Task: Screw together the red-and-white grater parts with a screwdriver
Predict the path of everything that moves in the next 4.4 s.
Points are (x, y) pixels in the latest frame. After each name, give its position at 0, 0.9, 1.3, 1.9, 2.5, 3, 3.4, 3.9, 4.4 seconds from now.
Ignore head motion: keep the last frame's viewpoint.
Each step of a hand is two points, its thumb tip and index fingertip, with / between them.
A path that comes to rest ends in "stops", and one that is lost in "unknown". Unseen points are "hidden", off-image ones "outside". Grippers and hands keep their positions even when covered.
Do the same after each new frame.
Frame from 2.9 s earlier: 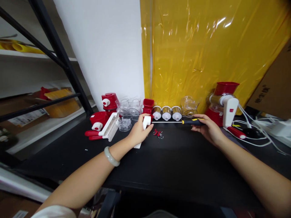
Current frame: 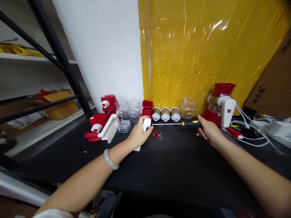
right hand: (196, 115)/(201, 127) (191, 122)/(190, 119) (194, 119)/(194, 124) (195, 115)/(196, 128) (195, 117)/(192, 119) (195, 116)/(193, 124) (196, 115)/(196, 125) (196, 115)/(198, 126) (195, 119)/(194, 117)

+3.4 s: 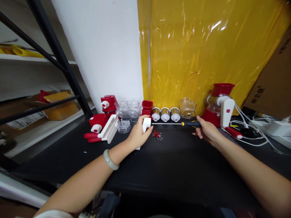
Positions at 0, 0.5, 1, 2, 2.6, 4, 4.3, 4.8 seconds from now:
right hand: (195, 116)/(196, 125) (195, 115)/(198, 126) (195, 119)/(194, 117) (194, 117)/(195, 125) (193, 118)/(194, 127) (194, 118)/(193, 120) (195, 117)/(193, 121) (193, 117)/(193, 125)

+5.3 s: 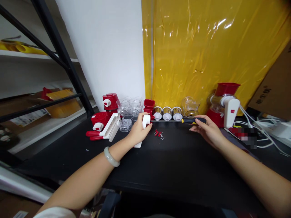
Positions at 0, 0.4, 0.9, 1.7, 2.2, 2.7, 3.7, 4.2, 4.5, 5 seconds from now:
right hand: (195, 120)/(196, 117) (196, 120)/(197, 117) (197, 119)/(196, 117) (200, 116)/(196, 118) stops

